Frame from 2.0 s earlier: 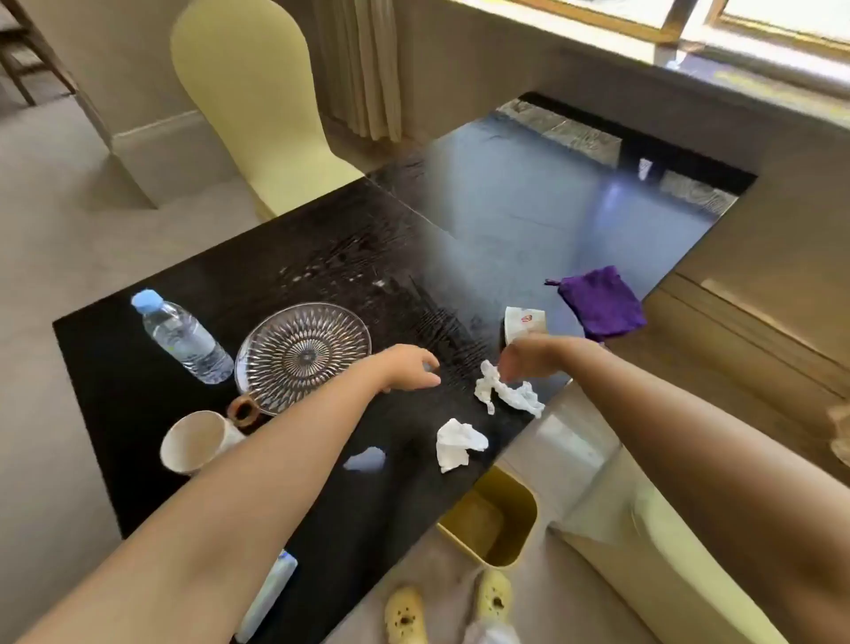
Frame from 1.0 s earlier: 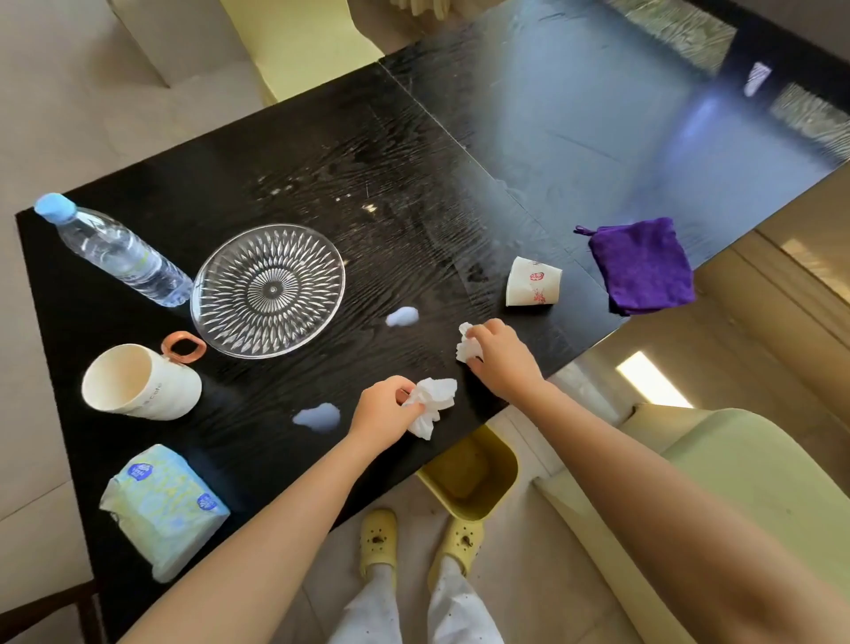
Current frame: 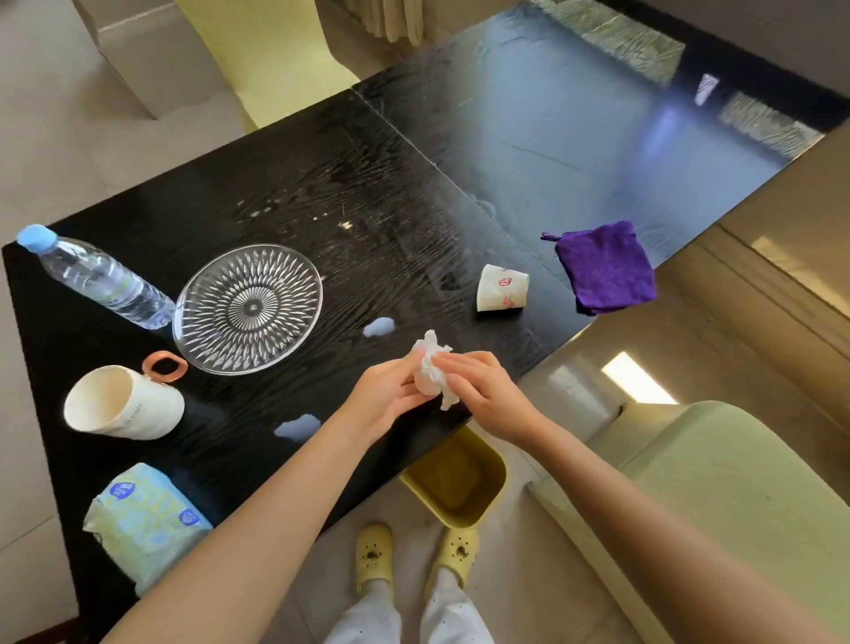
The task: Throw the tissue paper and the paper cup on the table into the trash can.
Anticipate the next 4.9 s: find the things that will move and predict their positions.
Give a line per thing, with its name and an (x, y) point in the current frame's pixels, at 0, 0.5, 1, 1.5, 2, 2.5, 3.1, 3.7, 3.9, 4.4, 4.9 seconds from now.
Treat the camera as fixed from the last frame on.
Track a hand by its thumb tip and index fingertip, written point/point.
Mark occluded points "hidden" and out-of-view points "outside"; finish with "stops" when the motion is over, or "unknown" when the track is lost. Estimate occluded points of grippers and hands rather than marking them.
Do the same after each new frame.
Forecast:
crumpled white tissue: (429, 372) (465, 363) (456, 358) (428, 366) (456, 359) (409, 451) (384, 572) (450, 566) (457, 567) (470, 572) (462, 508)
twisted white tissue: (437, 368) (467, 364) (456, 361) (428, 369) (454, 358) (417, 426) (403, 527) (459, 537) (464, 538) hidden hidden
white paper cup with red print: (502, 288) (502, 288) (502, 288) (494, 294) (497, 357) (455, 447) (435, 563) (463, 589) (471, 588) (493, 585) (479, 527)
left hand: (427, 351)/(443, 357) (454, 346)/(462, 349) (457, 352)/(449, 339) (424, 359)/(419, 347) (454, 349)/(456, 332) (419, 428)/(427, 384) (400, 531)/(413, 477) (448, 567)/(466, 515) (458, 586)/(471, 516) (478, 559)/(463, 516) (471, 511)/(466, 483)
right hand: (448, 374)/(428, 360) (459, 371)/(456, 340) (488, 327)/(493, 292) (486, 308)/(503, 270) (498, 344)/(497, 332) (452, 436)/(450, 411) (442, 505)/(424, 508) (478, 526)/(460, 523) (480, 532)/(461, 529) (479, 550)/(479, 526) (481, 496)/(480, 487)

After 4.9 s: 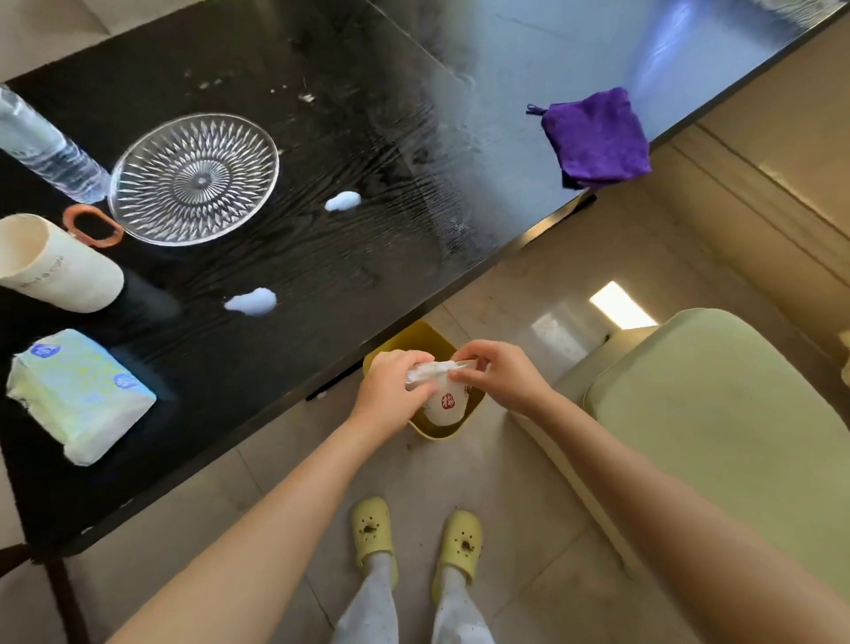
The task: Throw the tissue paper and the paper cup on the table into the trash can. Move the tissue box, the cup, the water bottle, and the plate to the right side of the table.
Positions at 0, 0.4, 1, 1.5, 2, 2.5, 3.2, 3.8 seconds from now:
crumpled white tissue: (428, 372) (425, 348) (417, 388) hidden hidden hidden hidden hidden
white paper cup with red print: (446, 396) (442, 368) (428, 400) (418, 404) (421, 416) (421, 416) hidden hidden
left hand: (439, 379)/(434, 355) (393, 293)/(380, 264) (389, 298)/(369, 261) (388, 299)/(369, 262) (389, 296)/(371, 259) (349, 271)/(331, 251) outside (45, 396)/(59, 398)
right hand: (450, 365)/(449, 360) (452, 355)/(459, 350) (437, 396)/(440, 390) (420, 409)/(433, 398) (426, 383)/(433, 359) (396, 299)/(407, 273) (49, 323)/(119, 307) (90, 386)/(125, 367)

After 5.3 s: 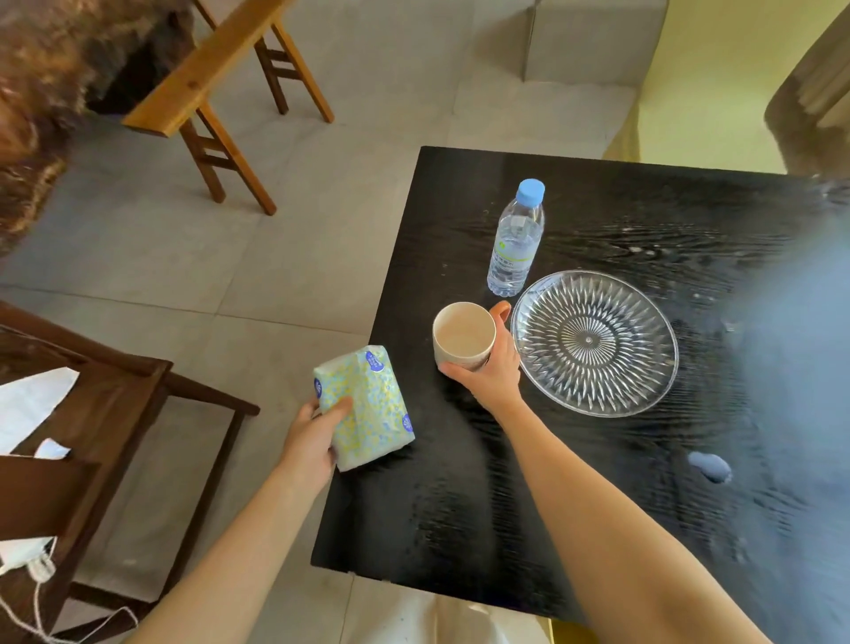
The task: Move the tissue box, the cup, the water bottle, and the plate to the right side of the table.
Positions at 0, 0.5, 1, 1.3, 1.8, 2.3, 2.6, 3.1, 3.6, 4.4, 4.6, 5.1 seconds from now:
green soft tissue pack: (364, 406) (387, 378) (543, 349) (685, 362) outside outside outside outside outside outside outside outside
cream mug with orange handle: (465, 337) (498, 328) (747, 312) outside outside outside outside stops
left hand: (352, 399)/(343, 390) (376, 368)/(371, 359) (536, 337)/(529, 323) (689, 345)/(671, 326) outside outside outside outside outside outside outside outside/(800, 435)
right hand: (436, 367)/(491, 311) (465, 349)/(510, 306) (686, 327)/(774, 276) outside outside outside outside outside outside outside outside outside

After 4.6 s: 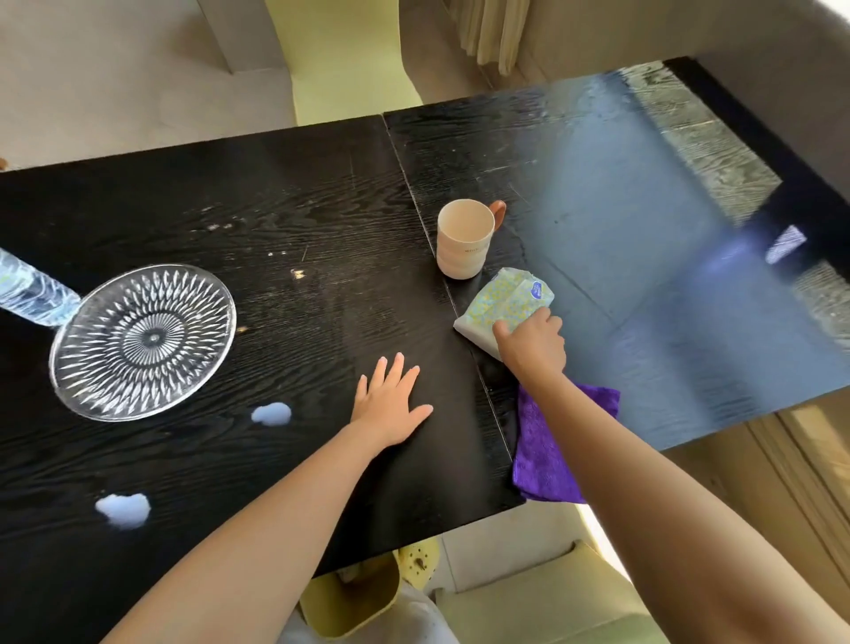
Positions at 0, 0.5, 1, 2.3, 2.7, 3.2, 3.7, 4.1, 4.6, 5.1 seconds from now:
clear water bottle with blue cap: (35, 289) (35, 289) (35, 289) (102, 256) (258, 253) (378, 287) (429, 315) (504, 326) (610, 328) (585, 311)
patterned clear glass plate: (146, 341) (146, 341) (146, 341) (225, 313) (396, 274) (590, 289) (614, 299) (626, 288) stops
left hand: (428, 403)/(413, 359) (303, 377)/(299, 360) (51, 401)/(64, 386) (80, 243)/(36, 205) (253, 242)/(218, 200) (400, 281)/(361, 238) (457, 320)/(434, 261) (544, 338)/(527, 262) (632, 340)/(618, 269) (551, 501)/(565, 444)
right hand: (503, 323)/(538, 321) (360, 316)/(386, 316) (182, 329)/(216, 335) (310, 288)/(294, 297) (496, 287)/(485, 290) (635, 351)/(637, 349) (627, 363)/(620, 354) (620, 350)/(621, 349) (589, 352)/(613, 315) (566, 333)/(599, 307)

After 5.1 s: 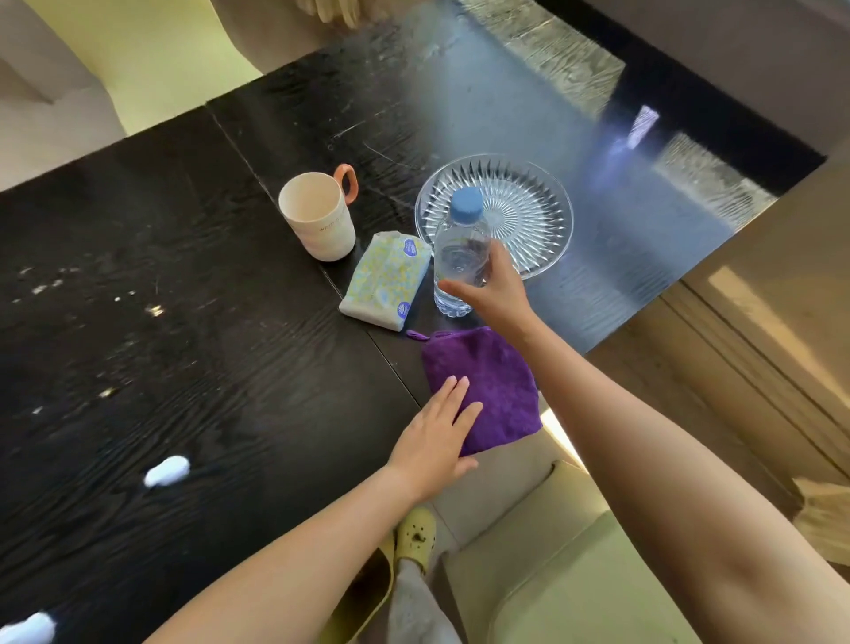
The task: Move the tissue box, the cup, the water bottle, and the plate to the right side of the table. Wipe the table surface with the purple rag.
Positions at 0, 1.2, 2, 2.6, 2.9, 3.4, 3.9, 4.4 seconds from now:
clear water bottle with blue cap: (461, 254) (461, 272) stops
purple rag: (483, 388) (480, 351) (69, 315) outside outside outside outside outside
left hand: (479, 452)/(479, 392) (457, 329)/(454, 329) outside outside outside outside outside outside
right hand: (441, 284)/(467, 246) (519, 353)/(521, 341) (110, 226)/(104, 214) outside outside outside outside outside

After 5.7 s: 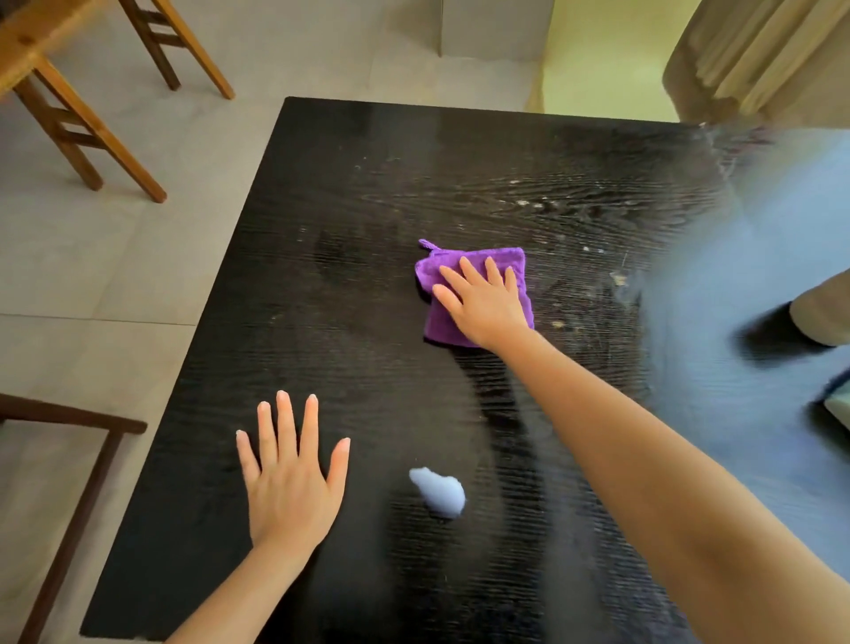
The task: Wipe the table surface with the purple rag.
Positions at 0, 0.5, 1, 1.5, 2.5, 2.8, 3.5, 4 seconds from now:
purple rag: (475, 295) (490, 297) (609, 332) (668, 413) (522, 395) (473, 372) (275, 374) (415, 448)
left hand: (340, 446)/(303, 406) (339, 444)/(301, 405) (341, 441)/(301, 398) (338, 439)/(303, 394) (331, 482)/(300, 432) (331, 494)/(308, 447) (289, 568)/(272, 507) (285, 573)/(270, 508)
right hand: (441, 293)/(446, 274) (489, 310)/(480, 282) (608, 345)/(599, 318) (661, 430)/(657, 395) (496, 389)/(506, 362) (441, 360)/(451, 341) (233, 398)/(245, 357) (412, 491)/(397, 445)

